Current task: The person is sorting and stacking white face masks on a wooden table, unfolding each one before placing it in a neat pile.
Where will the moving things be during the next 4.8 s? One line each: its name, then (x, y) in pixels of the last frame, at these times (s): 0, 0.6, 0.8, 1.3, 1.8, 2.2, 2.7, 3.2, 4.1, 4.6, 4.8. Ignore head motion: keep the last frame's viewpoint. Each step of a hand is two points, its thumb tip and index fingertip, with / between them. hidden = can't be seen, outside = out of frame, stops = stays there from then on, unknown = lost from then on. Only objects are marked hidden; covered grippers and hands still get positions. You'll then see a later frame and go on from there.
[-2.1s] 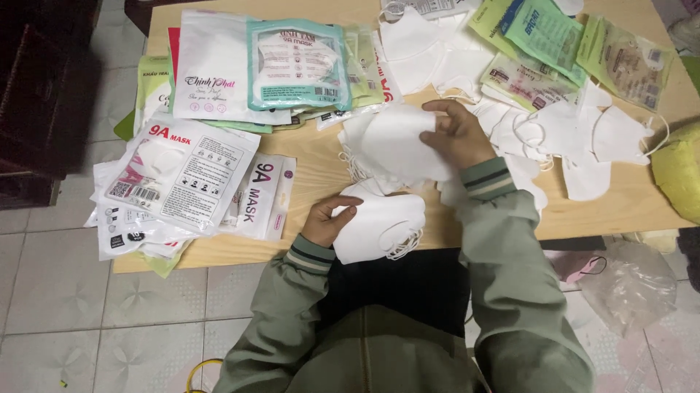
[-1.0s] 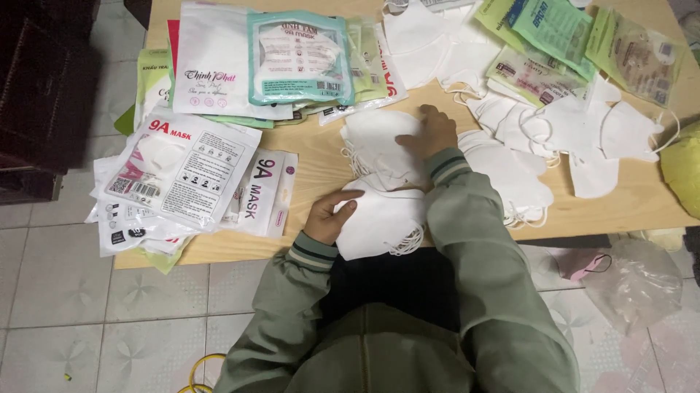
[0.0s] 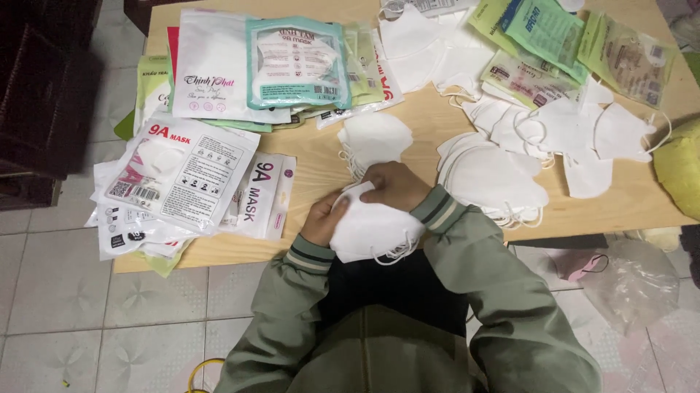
white face mask: (377, 136) (375, 141) (376, 139) (397, 135) (392, 172) (371, 224) (375, 221) (373, 221) hidden hidden hidden
white face mask: hidden hidden hidden hidden hidden (397, 136) (396, 136) (397, 125) (373, 220) stops
left hand: (340, 196)/(351, 196) (354, 204)/(352, 180) (354, 206)/(357, 192) (353, 207)/(359, 198) (349, 204)/(354, 196) (349, 203)/(354, 196) (353, 206)/(353, 187) (353, 206)/(354, 192) (349, 202)/(348, 184) (351, 203)/(350, 182) (350, 204)/(355, 195)
right hand: (362, 197)/(364, 183) (382, 149)/(407, 127) (393, 143)/(405, 122) (420, 125)/(422, 107) (406, 145)/(413, 144) (362, 203)/(369, 192) (415, 132)/(432, 108) (418, 105)/(423, 97) (385, 149)/(385, 143) (407, 130)/(425, 104) (413, 126)/(420, 108)

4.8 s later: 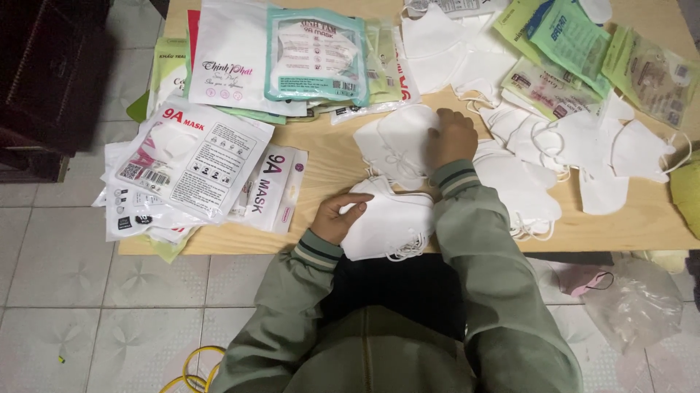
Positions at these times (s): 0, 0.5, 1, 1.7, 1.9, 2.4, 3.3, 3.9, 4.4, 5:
stack of white face masks: (386, 224) (385, 229) (386, 226) (383, 220) (360, 227) (348, 222) (354, 217) (354, 219) (361, 223) (366, 217)
white face mask: (400, 138) (402, 169) (383, 221) (385, 219) hidden hidden hidden hidden hidden hidden
white face mask: hidden hidden (408, 130) (408, 129) (385, 129) (355, 222) (359, 219) (359, 221) (367, 224) hidden
white face mask: hidden hidden hidden hidden hidden (418, 131) (411, 142) (412, 142) (403, 139) (365, 212)
left hand: (365, 205)/(370, 196) (354, 196)/(367, 197) (363, 203)/(367, 194) (366, 208)/(370, 198) (351, 207)/(354, 195) (331, 190)/(334, 185) (346, 202)/(346, 197) (345, 201)/(346, 197) (356, 208)/(360, 200) (331, 193)/(338, 202)
right hand: (433, 130)/(440, 113) (410, 156)/(413, 142) (391, 169)/(391, 161) (432, 115)/(436, 107) (373, 146)/(370, 126) (350, 195)/(355, 184) (394, 142)/(402, 129) (398, 148)/(398, 145) (404, 142)/(398, 134) (361, 212)/(361, 212)

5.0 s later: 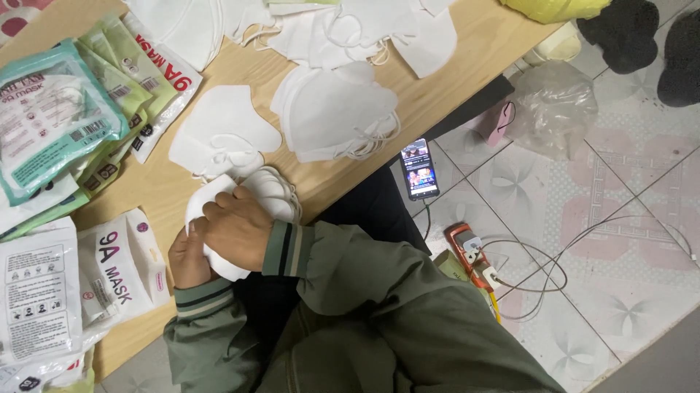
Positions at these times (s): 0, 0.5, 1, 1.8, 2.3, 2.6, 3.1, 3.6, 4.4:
stack of white face masks: (243, 218) (232, 229) (241, 225) (252, 222) (247, 223) (246, 223) (249, 224) (248, 222) (260, 220)
white face mask: (221, 224) (227, 230) (235, 229) (245, 226) (241, 229) (241, 228) (242, 229) (240, 227) hidden
white face mask: (230, 122) (230, 122) (230, 122) (230, 122) (230, 122) (230, 122) (235, 125) (239, 120) (255, 207)
left hand: (186, 225)/(203, 226) (196, 223)/(206, 214) (197, 221)/(204, 211) (206, 221)/(216, 219) (182, 225)/(218, 213) (202, 217)/(221, 219) (211, 219)/(214, 214) (208, 218)/(212, 213) (173, 220)/(217, 205)
right hand: (214, 229)/(214, 229) (225, 212)/(209, 172) (233, 207)/(218, 171) (252, 192)/(241, 165) (251, 193)/(236, 170) (247, 192)/(232, 171) (252, 112)/(261, 77) (259, 95)/(259, 82) (228, 183)/(244, 175)

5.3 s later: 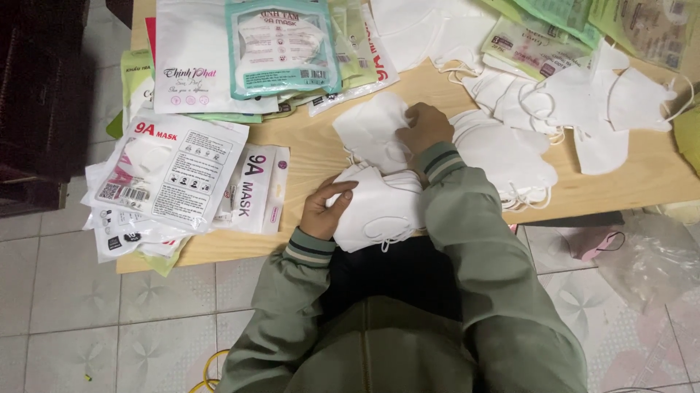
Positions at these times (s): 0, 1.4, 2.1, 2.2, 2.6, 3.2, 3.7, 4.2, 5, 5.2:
stack of white face masks: (375, 209) (334, 197) (343, 199) (347, 201) (351, 201) (346, 206) (332, 196) (251, 179) (344, 218) (351, 216)
small pile of white face masks: (372, 131) (350, 123) (342, 180) (346, 181) (349, 188) hidden hidden hidden hidden hidden
bundle of white face masks: hidden hidden hidden hidden hidden hidden hidden (334, 194) (395, 104) (395, 104)
white face mask: (375, 127) (341, 192) hidden hidden hidden hidden hidden hidden hidden hidden
white face mask: hidden (353, 122) (344, 174) (348, 178) (348, 182) (373, 164) (330, 196) hidden hidden hidden
left hand: (350, 191)/(356, 183) (312, 189)/(312, 181) (293, 188)/(297, 176) (295, 188)/(303, 182) (300, 193)/(313, 188) (302, 195)/(309, 179) (305, 196)/(300, 184) (232, 201)/(227, 174) (319, 204)/(317, 180) (331, 199)/(331, 174)
right hand: (402, 133)/(410, 117) (364, 133)/(373, 110) (378, 181)/(383, 159) (377, 180)/(382, 163) (379, 176)/(381, 166) (412, 161)/(411, 159) (357, 190)/(363, 170) (340, 226)/(336, 185) (366, 156)/(377, 119) (353, 206)/(352, 165)

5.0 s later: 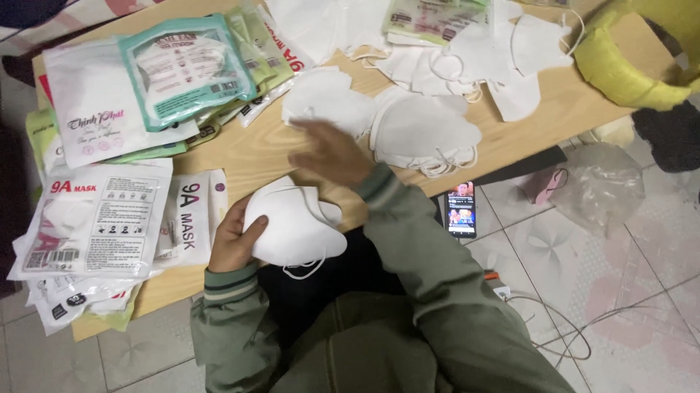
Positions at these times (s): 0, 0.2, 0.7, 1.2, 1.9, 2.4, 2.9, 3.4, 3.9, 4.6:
stack of white face masks: (293, 225) (297, 221) (297, 203) (311, 202) (308, 199) (313, 208) (303, 202) (307, 202) (306, 202) (302, 205)
white face mask: (427, 129) (427, 129) (427, 129) (427, 129) (393, 123) (311, 177) (288, 201) (289, 200) (289, 202) hidden
white face mask: hidden hidden hidden hidden hidden (404, 123) (404, 123) (403, 117) (391, 133) (338, 170)
left hand: (263, 218)/(256, 194) (273, 210)/(268, 185) (295, 199)/(272, 186) (293, 191)/(282, 176) (287, 188)/(263, 167) (266, 182)/(281, 177) (285, 189)/(234, 172) (289, 190)/(284, 176) (286, 190)/(285, 177) (271, 189)/(281, 178)
right hand: (293, 160)/(293, 121) (294, 212)/(284, 171) (309, 183)/(315, 146) (407, 112)/(415, 94) (416, 116)/(427, 103) (348, 168)/(356, 156) (337, 178)/(342, 170) (410, 131)/(434, 100) (409, 131)/(420, 120) (355, 167)/(363, 147)

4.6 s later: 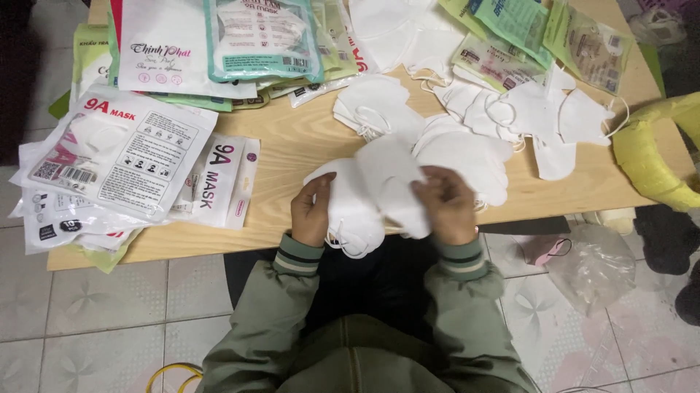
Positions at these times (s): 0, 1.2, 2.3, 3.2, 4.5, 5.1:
stack of white face masks: (345, 205) (348, 205) (356, 211) (342, 198) (339, 185) (339, 183)
white face mask: (394, 183) (348, 200) hidden hidden hidden hidden
white face mask: (465, 162) (458, 159) (362, 193) (344, 193) hidden hidden
white face mask: hidden hidden (466, 166) (457, 156) (363, 179) (341, 176)
left hand: (322, 180)/(332, 173) (329, 185)/(332, 170) (318, 181)/(328, 169) (327, 177)/(326, 161) (300, 149)/(314, 151) (282, 147)/(311, 157)
right hand: (410, 186)/(423, 171) (457, 175)/(490, 155) (381, 197)/(392, 199) (458, 173)/(488, 154) (370, 187)/(376, 197) (362, 171)/(365, 172)

